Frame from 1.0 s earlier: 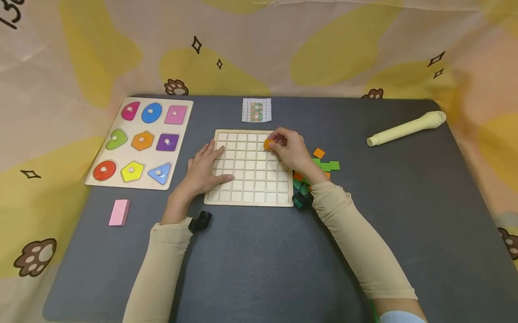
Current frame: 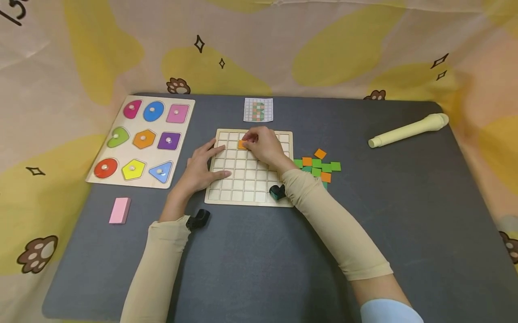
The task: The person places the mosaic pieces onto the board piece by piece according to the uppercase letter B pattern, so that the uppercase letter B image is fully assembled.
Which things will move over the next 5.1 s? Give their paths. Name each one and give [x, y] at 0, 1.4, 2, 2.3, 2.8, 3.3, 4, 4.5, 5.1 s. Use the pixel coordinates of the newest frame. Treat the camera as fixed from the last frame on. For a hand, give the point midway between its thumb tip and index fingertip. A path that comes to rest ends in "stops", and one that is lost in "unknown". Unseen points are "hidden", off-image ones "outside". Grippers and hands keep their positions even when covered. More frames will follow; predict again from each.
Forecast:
green square tile: [298, 163] [298, 163] [298, 163] [303, 160] [286, 157] [259, 150] [252, 146] stops
right hand: [239, 142] [305, 157] [297, 164] [299, 156] [283, 154] [256, 146] [250, 143] [264, 151] [300, 162]

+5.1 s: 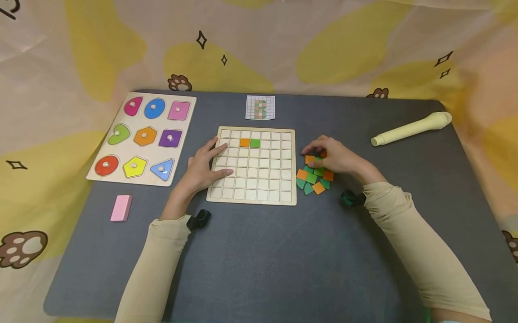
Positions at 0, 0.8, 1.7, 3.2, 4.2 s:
teal quarter-circle tile: [308, 169] [308, 167] [298, 151] [264, 144] [265, 144]
right hand: [302, 160] [305, 168] [297, 154] [264, 145] [296, 148]

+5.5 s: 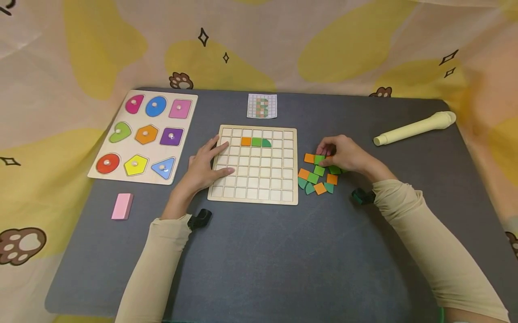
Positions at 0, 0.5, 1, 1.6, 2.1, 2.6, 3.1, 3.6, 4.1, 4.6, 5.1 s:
green square tile: [320, 160] [290, 149] [259, 149] [245, 150] stops
orange square tile: [309, 158] [309, 158] [309, 158] [309, 158] [309, 158] [305, 157] [302, 156] [303, 152] [282, 151] [267, 152] [266, 152]
right hand: [315, 160] [287, 147] [256, 147] [241, 149] [242, 151] [257, 155] [295, 154] [303, 153] [283, 152] [267, 152] [266, 153]

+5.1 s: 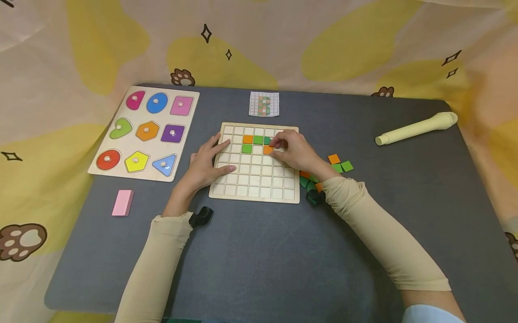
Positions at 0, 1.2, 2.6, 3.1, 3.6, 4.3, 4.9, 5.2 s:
orange square tile: [334, 159] [334, 159] [326, 156] [318, 152] [274, 153] [246, 156] stops
right hand: [268, 151] [310, 164] [317, 154] [310, 152] [274, 151] [244, 153] [255, 157] [280, 156]

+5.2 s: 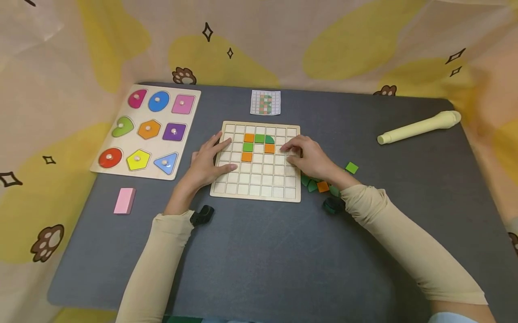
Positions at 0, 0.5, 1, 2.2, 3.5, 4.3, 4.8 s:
green square tile: [320, 165] [320, 165] [320, 165] [260, 155] stops
teal quarter-circle tile: [305, 180] [305, 180] [305, 180] [305, 180] [305, 180] [306, 178] [313, 169]
orange square tile: [307, 171] [307, 171] [307, 171] [307, 171] [307, 171] [312, 172] [318, 163]
right hand: [281, 155] [318, 159] [317, 165] [259, 153] [298, 157] [304, 174] [307, 170]

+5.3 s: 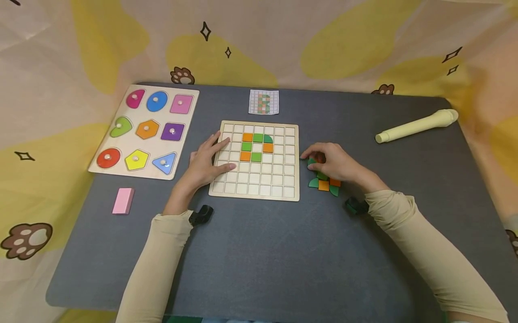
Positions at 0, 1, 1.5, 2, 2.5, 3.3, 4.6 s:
teal quarter-circle tile: [312, 161] [270, 157] stops
orange square tile: [318, 162] [321, 162] [321, 162] [321, 162] [321, 162] [321, 162] [333, 170]
right hand: [303, 163] [268, 154] [264, 155] [269, 157] [293, 164] [315, 168] [324, 178]

